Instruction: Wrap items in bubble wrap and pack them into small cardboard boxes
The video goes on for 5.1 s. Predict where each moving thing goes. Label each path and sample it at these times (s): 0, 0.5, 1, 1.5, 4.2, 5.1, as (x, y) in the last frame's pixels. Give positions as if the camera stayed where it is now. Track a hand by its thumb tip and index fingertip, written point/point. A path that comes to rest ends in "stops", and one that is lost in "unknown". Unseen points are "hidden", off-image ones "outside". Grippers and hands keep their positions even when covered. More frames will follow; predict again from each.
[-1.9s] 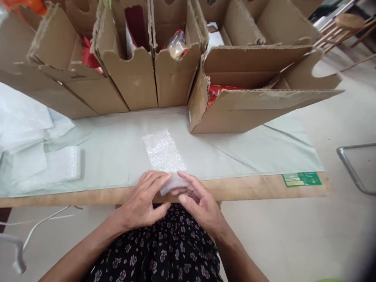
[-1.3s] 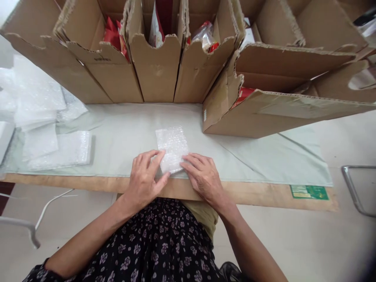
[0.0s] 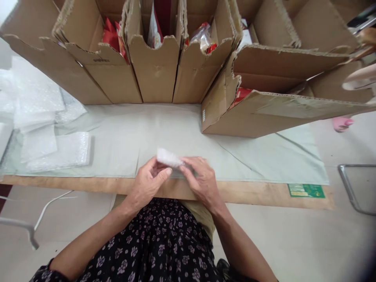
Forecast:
bubble wrap strip: (170, 159) (241, 179) (245, 140) (247, 113) hidden hidden
cardboard box with red snack packets: (279, 94) (279, 94) (282, 101) (275, 104) hidden (345, 99)
left hand: (168, 167)/(168, 159) (222, 176)/(238, 135) (234, 125)/(252, 125) (230, 123)/(253, 122) (245, 202)/(265, 178) (216, 169)/(237, 153)
right hand: (181, 165)/(175, 160) (253, 176)/(248, 175) unknown

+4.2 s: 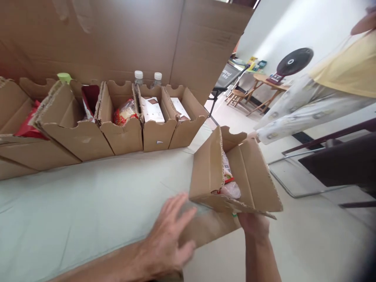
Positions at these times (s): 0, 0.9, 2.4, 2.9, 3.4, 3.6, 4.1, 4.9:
cardboard box with red snack packets: hidden (223, 134) (203, 112) stops
cardboard box with white carton: (184, 118) (184, 118) (239, 209) (165, 145) (156, 145) stops
bubble wrap strip: outside outside outside outside outside outside (101, 220) (111, 222)
left hand: (187, 242)/(196, 208) (164, 209)/(175, 188) (186, 216)/(180, 177) (117, 190)/(104, 162) outside (3, 249)/(18, 232) (57, 222)/(59, 213) (13, 240)/(14, 240)

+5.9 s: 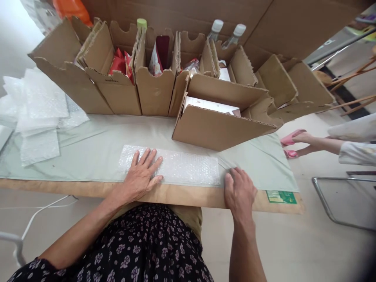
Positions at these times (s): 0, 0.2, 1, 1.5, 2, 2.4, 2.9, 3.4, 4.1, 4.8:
bubble wrap strip: (169, 166) (168, 165) (148, 176) (142, 154) (139, 160) (137, 156) (139, 157) (146, 170) (311, 97) (243, 116)
left hand: (159, 173)/(161, 158) (133, 159)/(127, 148) (143, 174)/(148, 162) (135, 171)/(135, 154) (131, 189)/(135, 178) (130, 177)/(129, 165) (128, 165)/(128, 157) (142, 167)/(142, 159) (198, 134)/(213, 101) (198, 130)/(217, 102)
right hand: (227, 173)/(227, 166) (211, 163)/(212, 154) (164, 206)/(160, 200) (158, 181)/(155, 166) (146, 183)/(140, 181) (147, 182)/(140, 178) (148, 174)/(142, 166) (158, 178)/(163, 160) (268, 130)/(263, 125) (246, 118)/(242, 119)

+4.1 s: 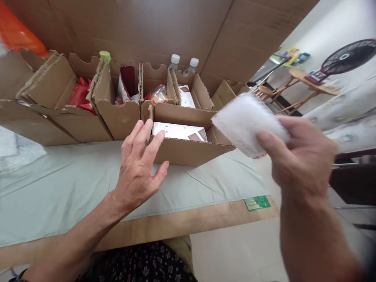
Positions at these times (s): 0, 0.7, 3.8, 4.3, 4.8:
cardboard box with white carton: (187, 137) (187, 139) (232, 138) (229, 115) (227, 106)
bubble wrap strip: (248, 125) (207, 135) hidden hidden hidden
left hand: (164, 163)/(168, 136) (165, 158)/(174, 134) (232, 210)/(237, 171) (231, 165)/(229, 137) (174, 195)/(183, 182)
right hand: (223, 154)/(220, 148) (210, 137)/(207, 138) (236, 146)/(223, 139) (239, 143)/(223, 144) (227, 140)/(224, 135)

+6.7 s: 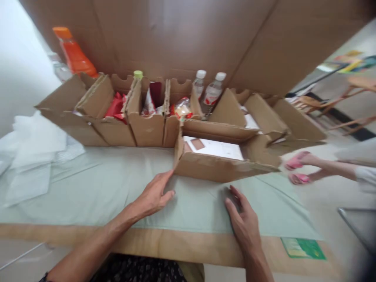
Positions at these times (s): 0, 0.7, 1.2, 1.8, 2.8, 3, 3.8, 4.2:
bubble wrap strip: hidden (45, 127) (35, 127) (161, 205) (165, 203) (165, 201) (94, 175) (93, 176)
left hand: (171, 191)/(176, 172) (53, 152)/(49, 144) (37, 139)/(45, 138) (155, 256)/(162, 250) (150, 234)/(156, 220) (149, 227)/(157, 225) (61, 199)/(73, 189) (70, 153)/(74, 147)
right hand: (227, 197)/(230, 188) (216, 200)/(218, 194) (215, 201)/(217, 195) (171, 236)/(154, 225) (170, 231)/(162, 224) (169, 233)/(162, 224) (144, 216)/(143, 209) (146, 214)/(145, 209)

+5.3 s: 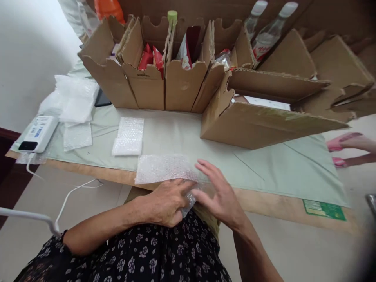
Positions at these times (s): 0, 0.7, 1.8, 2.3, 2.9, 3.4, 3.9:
bubble wrap strip: (170, 174) (185, 158) (184, 156) (180, 155) (181, 159) stops
left hand: (179, 209)/(183, 211) (176, 198)/(181, 200) (170, 173)/(176, 158) (173, 184)/(179, 178) (170, 183)/(175, 177) (173, 179)/(177, 170) (168, 169)/(167, 157)
right hand: (198, 182)/(198, 164) (192, 140)/(193, 137) (197, 184)/(201, 170) (191, 184)/(183, 179) (188, 181)/(181, 177) (188, 180)/(183, 175) (188, 172)/(184, 166)

